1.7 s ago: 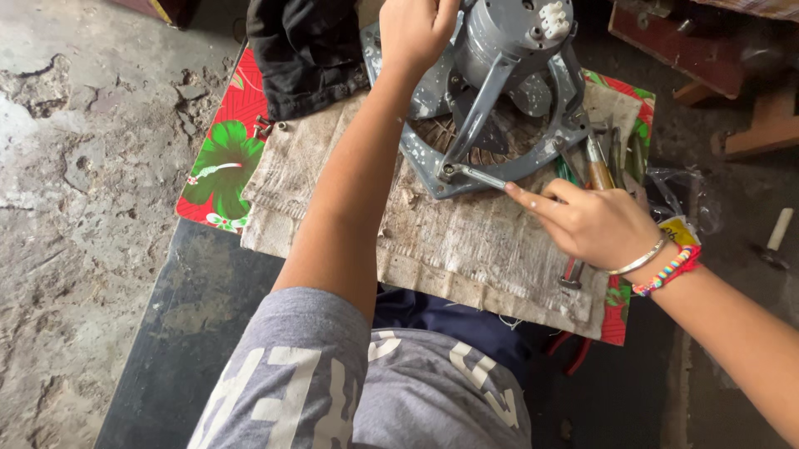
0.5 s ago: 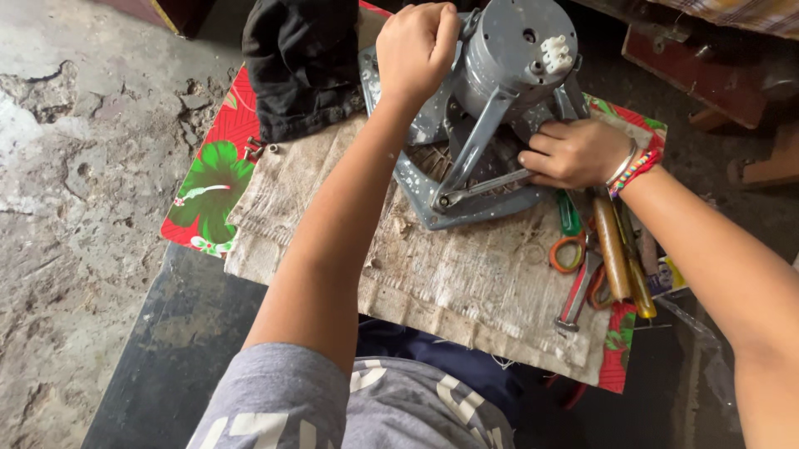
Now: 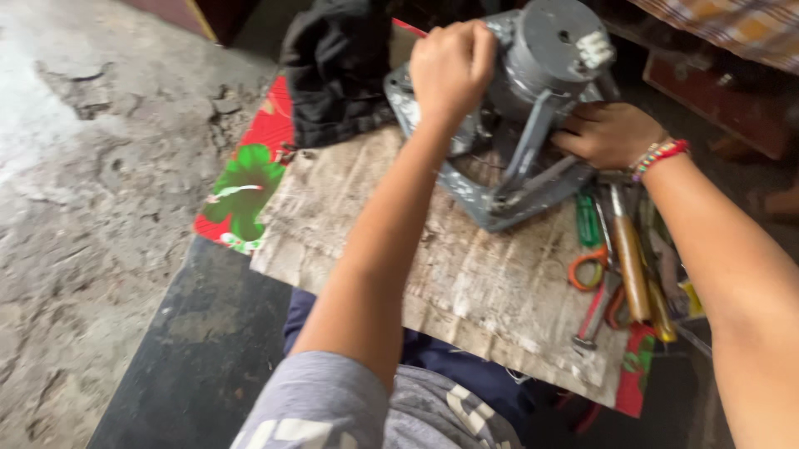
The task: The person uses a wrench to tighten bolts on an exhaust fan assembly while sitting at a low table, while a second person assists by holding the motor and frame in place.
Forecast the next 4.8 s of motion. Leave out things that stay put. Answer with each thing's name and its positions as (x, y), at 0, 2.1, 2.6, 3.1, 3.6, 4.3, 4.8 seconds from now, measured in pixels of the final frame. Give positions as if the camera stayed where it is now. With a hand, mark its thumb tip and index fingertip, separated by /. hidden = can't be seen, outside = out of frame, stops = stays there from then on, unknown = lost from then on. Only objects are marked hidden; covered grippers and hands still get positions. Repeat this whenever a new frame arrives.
silver ring wrench: (562, 163) (616, 191) stops
left hand: (485, 25)/(480, 47) (486, 31)/(469, 49) (494, 88)/(475, 106) (486, 70)/(472, 93) (469, 0)/(468, 36) (448, 15)/(440, 0) (418, 69)/(402, 62)
right hand: (581, 143)/(564, 138) (520, 219)/(536, 204) (500, 196)/(511, 195) (502, 196)/(510, 193) (499, 198)/(509, 194) stops

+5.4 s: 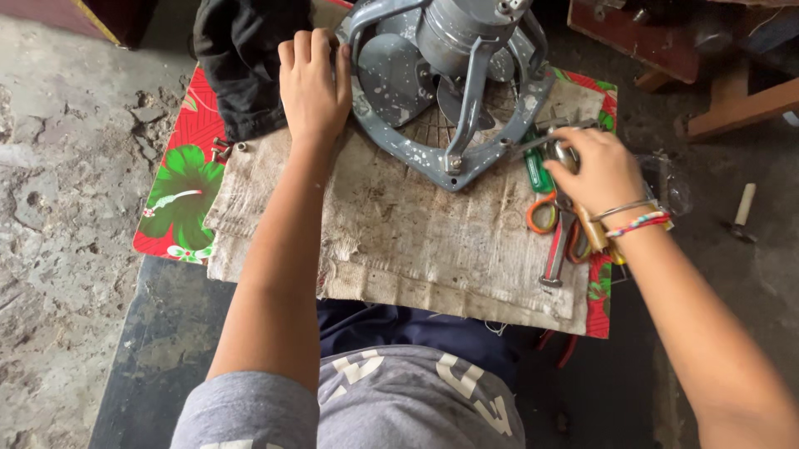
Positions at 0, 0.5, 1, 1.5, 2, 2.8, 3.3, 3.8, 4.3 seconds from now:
silver ring wrench: (554, 136) (558, 134) (535, 193) (538, 181) (539, 162) (534, 180) (524, 191) (563, 174) (557, 173)
right hand: (544, 162)/(550, 133) (562, 135)/(557, 126) (517, 186)/(514, 186) (510, 178)/(511, 175) (514, 167)/(518, 159) (503, 193)/(517, 175) (499, 190)/(517, 178) (577, 150)/(550, 176) (609, 145)/(568, 195)

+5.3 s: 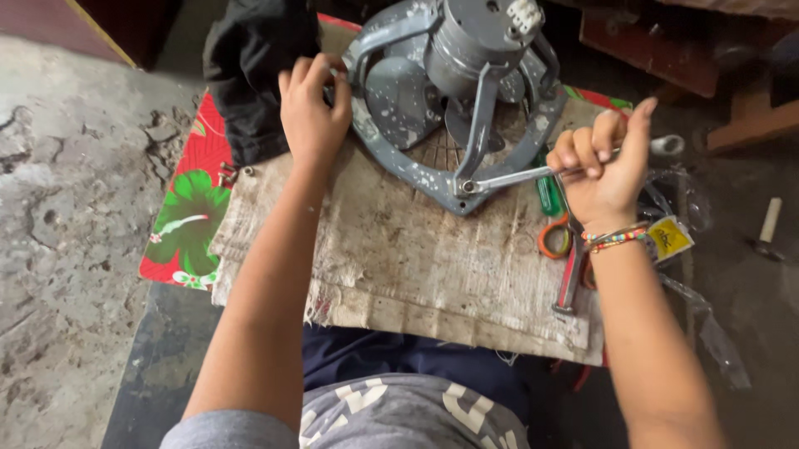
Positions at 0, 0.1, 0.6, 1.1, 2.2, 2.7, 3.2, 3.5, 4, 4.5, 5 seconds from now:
silver ring wrench: (569, 166) (588, 179) (536, 210) (542, 204) (536, 161) (543, 197) (542, 213) (542, 200) (545, 199) (530, 149) (538, 140)
right hand: (658, 109)/(605, 165) (669, 101)/(619, 160) (491, 198)/(482, 188) (491, 198)/(486, 188) (493, 191)/(519, 172) (485, 207)/(521, 207) (485, 208)/(516, 215) (484, 198)/(515, 202) (486, 203)/(514, 199) (484, 190)/(505, 165) (478, 178)/(505, 158)

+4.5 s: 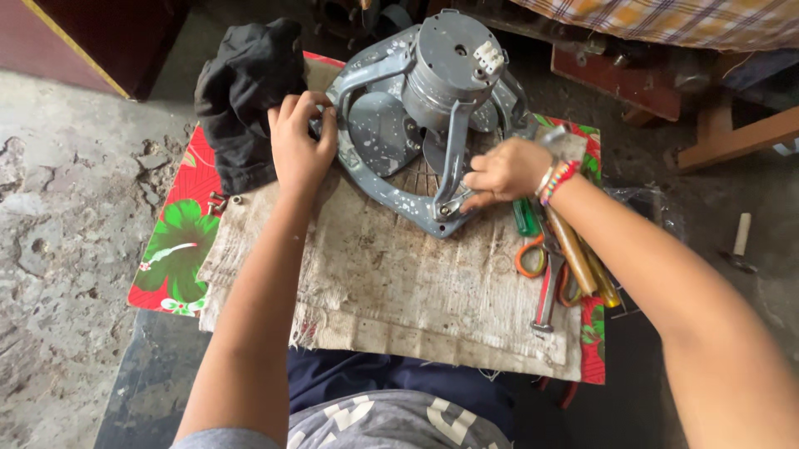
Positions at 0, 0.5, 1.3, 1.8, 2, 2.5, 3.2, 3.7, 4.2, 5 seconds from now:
silver ring wrench: (504, 170) (512, 167) (484, 154) (481, 145) (487, 156) (505, 159) (525, 176) (536, 183) (511, 232) (511, 232)
left hand: (330, 112)/(327, 105) (328, 108)/(326, 101) (323, 110)/(322, 101) (316, 104)/(312, 101) (328, 108)/(322, 100) (321, 98)/(333, 99) (357, 120)/(338, 104) (358, 115)/(339, 101) (354, 118)/(343, 93) (353, 116)/(343, 93)
right hand: (465, 209)/(485, 184) (458, 197)/(483, 178) (448, 154)/(465, 158) (509, 124)/(523, 114) (495, 117)/(490, 135) (548, 101)/(534, 147) (569, 125)/(552, 167) (576, 130)/(567, 173) (475, 121)/(530, 13) (489, 58)/outside

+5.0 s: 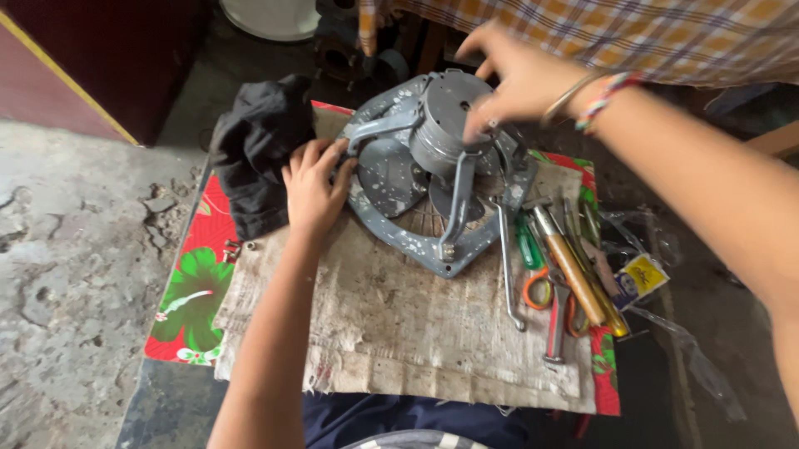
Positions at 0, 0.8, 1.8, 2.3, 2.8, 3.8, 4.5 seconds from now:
gray exhaust fan assembly: (437, 172) (437, 180) (435, 179) (434, 178) (440, 186) (447, 190) (443, 179)
right hand: (481, 115)/(479, 50) (500, 133)/(504, 109) (463, 195)/(484, 170) (455, 171)/(483, 170) (452, 180)/(483, 179) (491, 259)/(501, 269) (488, 253)/(494, 261)

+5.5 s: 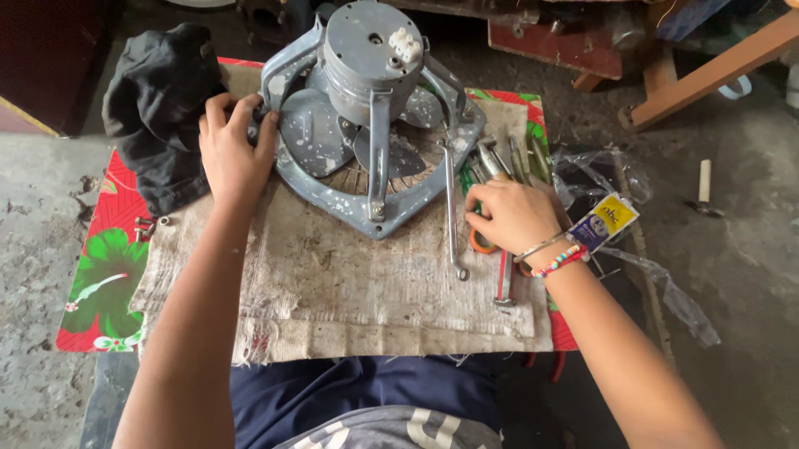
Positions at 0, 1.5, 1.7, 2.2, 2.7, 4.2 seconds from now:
silver ring wrench: (451, 210) (462, 210) (466, 204) (480, 229) (480, 232) (453, 167)
left hand: (274, 118)/(258, 100) (259, 117)/(257, 102) (257, 116)/(256, 102) (263, 121)/(262, 108) (261, 120)/(261, 106) (273, 126)/(263, 102)
right hand: (467, 218)/(474, 212) (461, 192)/(451, 204) (489, 184)/(466, 211) (463, 243)/(456, 224) (461, 250)/(458, 236) (457, 168)/(432, 161)

